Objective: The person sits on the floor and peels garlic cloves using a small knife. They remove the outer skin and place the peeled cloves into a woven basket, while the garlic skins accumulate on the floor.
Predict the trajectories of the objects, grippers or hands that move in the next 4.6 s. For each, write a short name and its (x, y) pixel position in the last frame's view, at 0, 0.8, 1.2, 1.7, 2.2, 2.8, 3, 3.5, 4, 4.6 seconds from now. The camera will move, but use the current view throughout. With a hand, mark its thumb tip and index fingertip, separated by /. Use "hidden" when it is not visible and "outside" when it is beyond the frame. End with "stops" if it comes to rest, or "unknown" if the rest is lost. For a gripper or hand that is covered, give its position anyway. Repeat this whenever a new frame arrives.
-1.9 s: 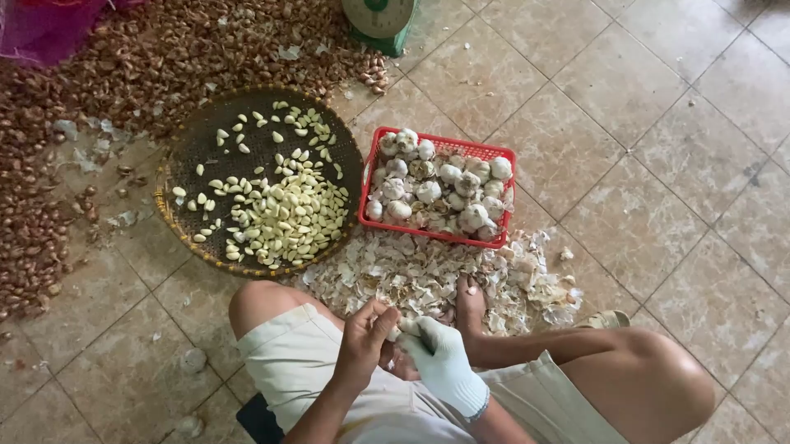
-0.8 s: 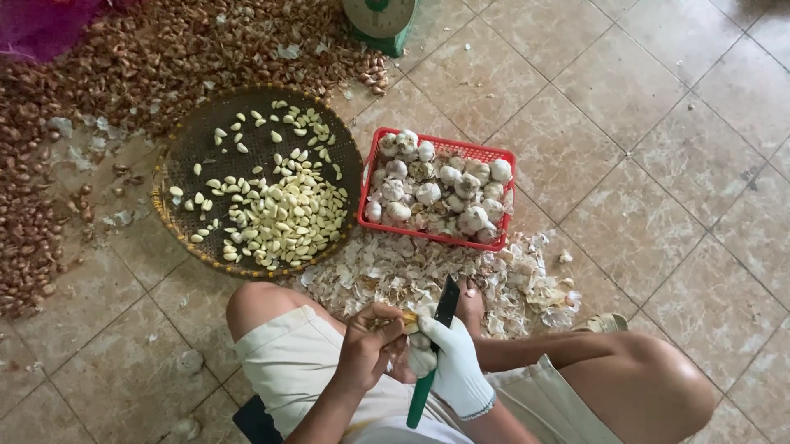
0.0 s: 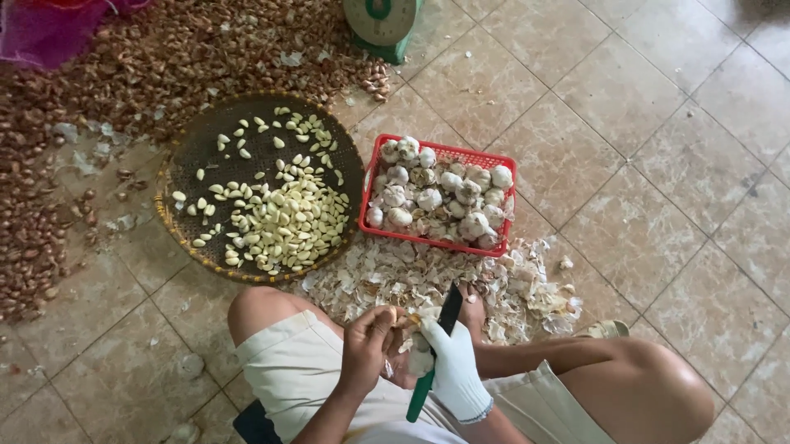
small green-handled knife: (436, 352) (445, 360) (444, 362) (434, 366) (432, 382) (426, 378) (427, 378) (431, 374) (420, 385) (424, 382)
garlic clove: (409, 319) (396, 322) (396, 322) (402, 319) (392, 320) (393, 322) (394, 321) (381, 312) (387, 319) (389, 324)
left hand: (390, 312)/(404, 316) (389, 325)/(397, 309) (392, 328)/(395, 317) (397, 333)/(396, 322) (393, 333)/(393, 325) (388, 328)/(391, 320) (398, 331)/(393, 313) (376, 312)/(386, 302) (380, 319)/(387, 312) (382, 326)/(391, 318)
right hand: (423, 319)/(417, 313) (435, 320)/(422, 313) (425, 325)/(407, 338) (424, 336)/(415, 307) (408, 357)/(397, 317) (409, 337)/(394, 347) (413, 337)/(404, 312) (416, 336)/(415, 296) (405, 353)/(392, 311) (414, 347)/(400, 316)

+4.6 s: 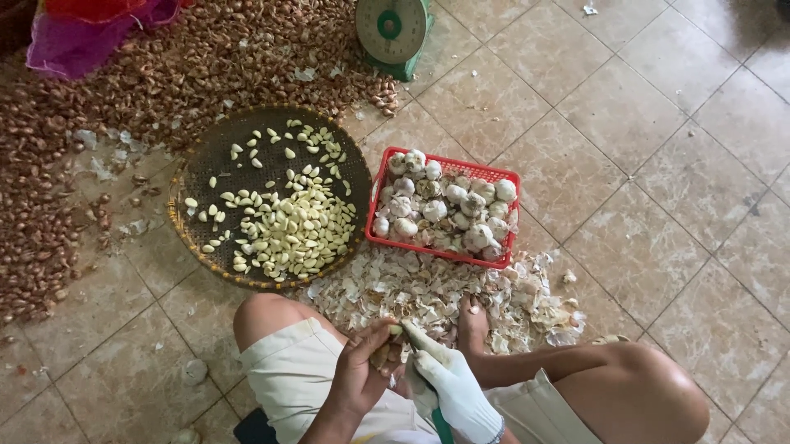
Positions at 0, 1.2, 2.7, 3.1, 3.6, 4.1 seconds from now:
small green-handled knife: (427, 387) (435, 372) (435, 384) (437, 383) (466, 371) (447, 390)
garlic clove: hidden (319, 267) (402, 325) (414, 323) (397, 314) (403, 325)
left hand: (386, 331)/(395, 323) (322, 272)/(318, 244) (408, 334)/(401, 315) (426, 336)/(415, 308) (387, 309)/(401, 299) (416, 340)/(410, 314)
right hand: (418, 352)/(404, 322) (427, 332)/(428, 307) (431, 340)/(419, 321) (434, 337)/(433, 312) (475, 322)/(474, 300) (434, 356)/(429, 316)

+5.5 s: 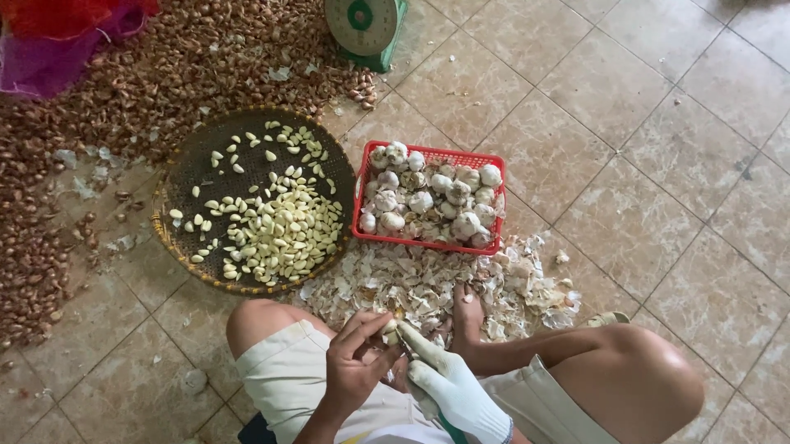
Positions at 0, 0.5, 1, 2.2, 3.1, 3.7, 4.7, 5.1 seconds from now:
small green-handled knife: (428, 391) (452, 369) (433, 383) (433, 381) (435, 379) (423, 386) stops
garlic clove: (390, 329) (376, 324) (387, 326) (382, 325) (375, 322) (386, 329) stops
left hand: (401, 349)/(392, 314) (377, 337)/(379, 308) (390, 342)/(388, 309) (389, 333)/(388, 317) (381, 332)/(377, 305) (391, 334)/(390, 323) (393, 334)/(397, 313) (395, 338)/(390, 315)
right hand: (409, 363)/(397, 324) (450, 324)/(444, 296) (417, 355)/(415, 313) (417, 350)/(413, 312) (426, 341)/(420, 311) (407, 363)/(388, 318) (412, 362)/(394, 317) (407, 355)/(391, 325)

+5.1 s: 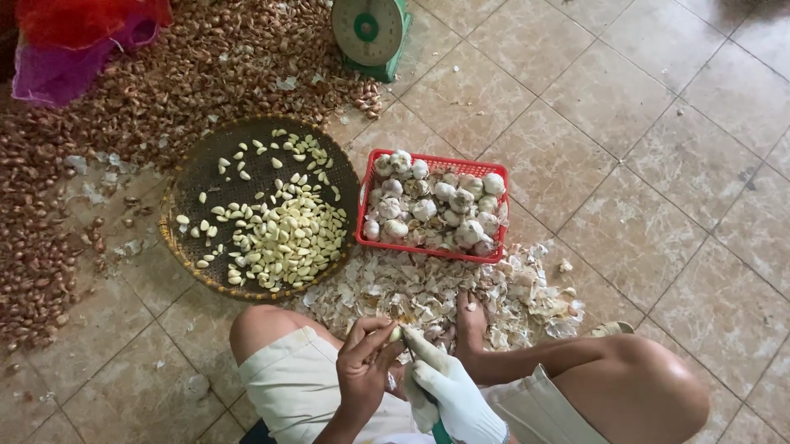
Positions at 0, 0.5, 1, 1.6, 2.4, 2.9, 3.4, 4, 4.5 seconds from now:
small green-handled knife: (425, 390) (429, 386) (437, 396) (439, 399) (431, 391) (440, 381) (444, 370) (445, 378) (446, 391)
garlic clove: (394, 333) (398, 330) (396, 343) (396, 347) (400, 321) (350, 299) (254, 244) hidden hidden
garlic clove: hidden hidden hidden hidden hidden hidden hidden (390, 302) (409, 331)
left hand: (401, 345)/(396, 322) (404, 342)/(402, 324) (400, 357)/(395, 339) (394, 353)/(397, 342) (386, 320)/(404, 341) (344, 296)/(361, 308) (255, 238)/(266, 248) (395, 314)/(388, 301) (415, 343)/(414, 323)
right hand: (412, 362)/(396, 332) (425, 357)/(405, 324) (425, 364)/(397, 333) (424, 372)/(396, 341) (422, 354)/(406, 328) (433, 342)/(430, 316) (433, 333)/(434, 310) (434, 337)/(437, 308) (429, 377)/(418, 326)

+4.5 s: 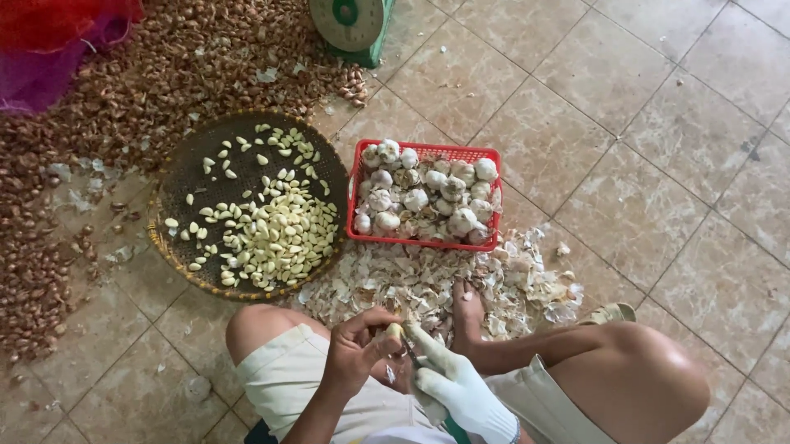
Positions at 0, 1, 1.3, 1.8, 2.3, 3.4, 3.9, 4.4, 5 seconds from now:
small green-handled knife: (434, 390) (430, 388) (434, 388) (431, 386) (416, 387) (445, 367) (448, 359) stops
left hand: (400, 344)/(399, 322) (401, 346)/(393, 332) (399, 342)/(394, 316) (391, 345)/(391, 328) (383, 348)/(393, 323) (358, 298)/(367, 272) (416, 231)/(407, 229) (397, 232)/(400, 219) (429, 222)/(420, 230)
right hand: (416, 377)/(406, 324) (416, 353)/(414, 315) (427, 360)/(422, 316) (421, 353)/(420, 315) (400, 373)/(399, 326) (443, 322)/(452, 301) (453, 318)/(458, 298) (451, 325)/(457, 301) (450, 328)/(457, 306)

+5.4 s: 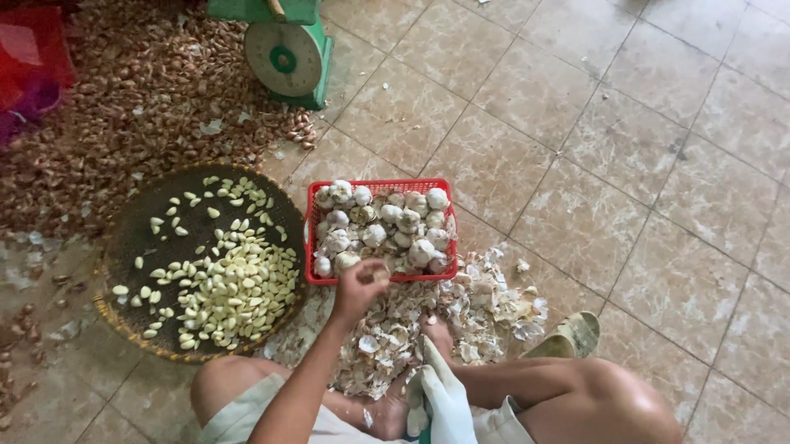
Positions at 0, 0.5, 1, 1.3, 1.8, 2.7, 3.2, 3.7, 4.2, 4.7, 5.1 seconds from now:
small green-handled knife: (425, 401) (399, 439) outside outside outside outside outside outside outside (401, 439) outside
garlic clove: (380, 274) (360, 377) (349, 405) (348, 402) (346, 394) (344, 407) (347, 413) (338, 399) (332, 417) (327, 418) (332, 402)
left hand: (388, 283)/(389, 266) (366, 392)/(351, 352) (356, 421)/(351, 385) (356, 417)/(350, 388) (357, 406)/(348, 382) (360, 428)/(347, 400) (363, 430)/(351, 404) (329, 401)/(342, 386) (352, 431)/(337, 406) (334, 429)/(329, 405) (342, 420)/(331, 375)
right hand: (424, 368)/(425, 340) (389, 409)/(390, 365) (370, 433)/(361, 386) (372, 418)/(365, 384) (377, 406)/(382, 430) (365, 443)/(358, 385) (377, 419)/(369, 371) (377, 425)/(373, 377) outside/(341, 395) (389, 395)/(385, 361) (374, 425)/(372, 374)

